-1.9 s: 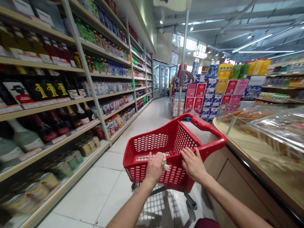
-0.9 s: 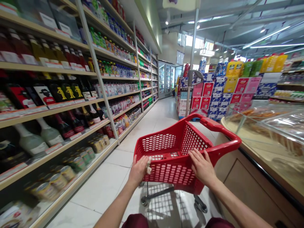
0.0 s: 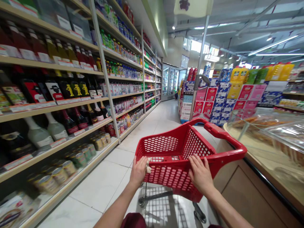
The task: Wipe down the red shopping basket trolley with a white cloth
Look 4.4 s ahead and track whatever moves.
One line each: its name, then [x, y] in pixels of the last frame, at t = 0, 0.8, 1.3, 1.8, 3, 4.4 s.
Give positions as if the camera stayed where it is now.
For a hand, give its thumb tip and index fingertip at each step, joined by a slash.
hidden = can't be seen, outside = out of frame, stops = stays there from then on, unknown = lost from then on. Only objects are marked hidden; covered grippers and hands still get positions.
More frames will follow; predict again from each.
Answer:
red shopping trolley: [178, 160] [176, 160] [175, 160] [178, 158] [179, 158] [181, 154]
white cloth: [148, 166] [167, 167] [165, 167] [152, 169] [167, 168] [168, 174]
left hand: [150, 165]/[154, 158] [160, 166]/[165, 159] [159, 166]/[165, 159] [152, 167]/[156, 160] [157, 168]/[162, 161] [164, 179]/[169, 171]

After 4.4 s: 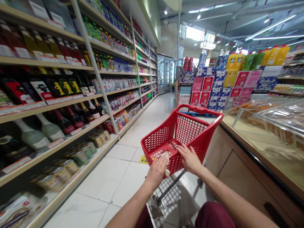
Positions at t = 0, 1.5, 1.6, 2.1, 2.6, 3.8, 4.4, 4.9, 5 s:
white cloth: [166, 162] [178, 160] [170, 160] [170, 160] [186, 164] [159, 154] [175, 162] [190, 162] [169, 160]
left hand: [162, 167]/[167, 159] [169, 164]/[176, 158] [165, 163]/[172, 157] [170, 165]/[174, 158] [176, 168]/[182, 162] [154, 159]/[160, 154] [171, 165]/[176, 160] [182, 168]/[186, 162] [173, 165]/[177, 159]
right hand: [187, 156]/[179, 146] [185, 164]/[181, 153] [186, 165]/[182, 153] [187, 164]/[184, 154] [189, 166]/[185, 155] [193, 165]/[190, 155] stops

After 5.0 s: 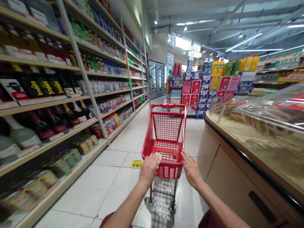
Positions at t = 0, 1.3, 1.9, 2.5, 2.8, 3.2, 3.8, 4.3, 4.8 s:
white cloth: [159, 159] [159, 155] [160, 156] [171, 156] [166, 157] [171, 158] [165, 162] [185, 158] [196, 150]
left hand: [163, 164]/[167, 157] [157, 162]/[162, 155] [161, 162]/[165, 155] [163, 166]/[169, 158] [157, 164]/[164, 156] [163, 164]/[169, 153] [152, 162]/[160, 156] [154, 163]/[160, 156] [157, 164]/[162, 156]
right hand: [184, 161]/[180, 152] [183, 161]/[181, 152] [187, 160]/[183, 153] [186, 160]/[183, 152] [186, 160]/[184, 152] [184, 161]/[184, 152] [169, 162]/[163, 156] [182, 168]/[181, 159] [199, 157]/[194, 149]

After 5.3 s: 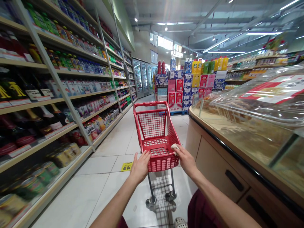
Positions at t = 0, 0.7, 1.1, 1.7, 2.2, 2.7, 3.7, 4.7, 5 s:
white cloth: [175, 148] [162, 151] [169, 149] [167, 150] [154, 157] [165, 168] [177, 156] [169, 164] [174, 152]
right hand: [179, 154]/[172, 148] [166, 160]/[161, 154] [173, 151]/[170, 146] [173, 157]/[166, 151] [158, 172]/[150, 167] [167, 171]/[159, 168] [182, 165]/[174, 157] [175, 173]/[165, 168] [181, 167]/[173, 160]

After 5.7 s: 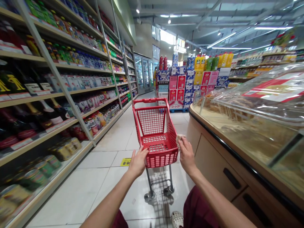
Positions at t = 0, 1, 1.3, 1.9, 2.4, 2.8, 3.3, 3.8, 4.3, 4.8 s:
white cloth: [180, 139] [175, 144] [163, 147] [162, 148] [173, 145] [175, 144] [163, 148] [176, 144] [163, 147] [174, 145]
left hand: [143, 159]/[150, 153] [144, 160]/[150, 153] [144, 160]/[150, 153] [144, 163]/[151, 153] [144, 164]/[151, 153] [144, 165]/[151, 153] [145, 165]/[152, 153] [146, 167]/[153, 153] [146, 168]/[153, 153] [149, 169]/[154, 154]
right hand: [180, 153]/[176, 143] [175, 155]/[167, 147] [171, 156]/[164, 149] [172, 157]/[164, 148] [174, 155]/[167, 146] [175, 155]/[169, 146] [172, 157]/[164, 149] [176, 155]/[170, 146] [172, 157]/[164, 149] [175, 156]/[170, 146]

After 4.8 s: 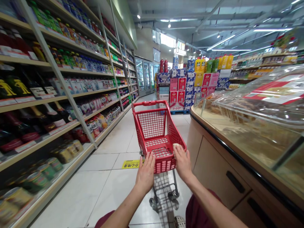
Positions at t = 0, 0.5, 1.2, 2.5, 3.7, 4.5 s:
white cloth: [176, 146] [166, 149] [171, 147] [156, 152] [177, 146] [161, 151]
right hand: [177, 157]/[171, 148] [174, 160]/[166, 151] [177, 159]/[169, 149] [165, 161]/[157, 153] [181, 157]/[174, 147] [171, 160]/[162, 152]

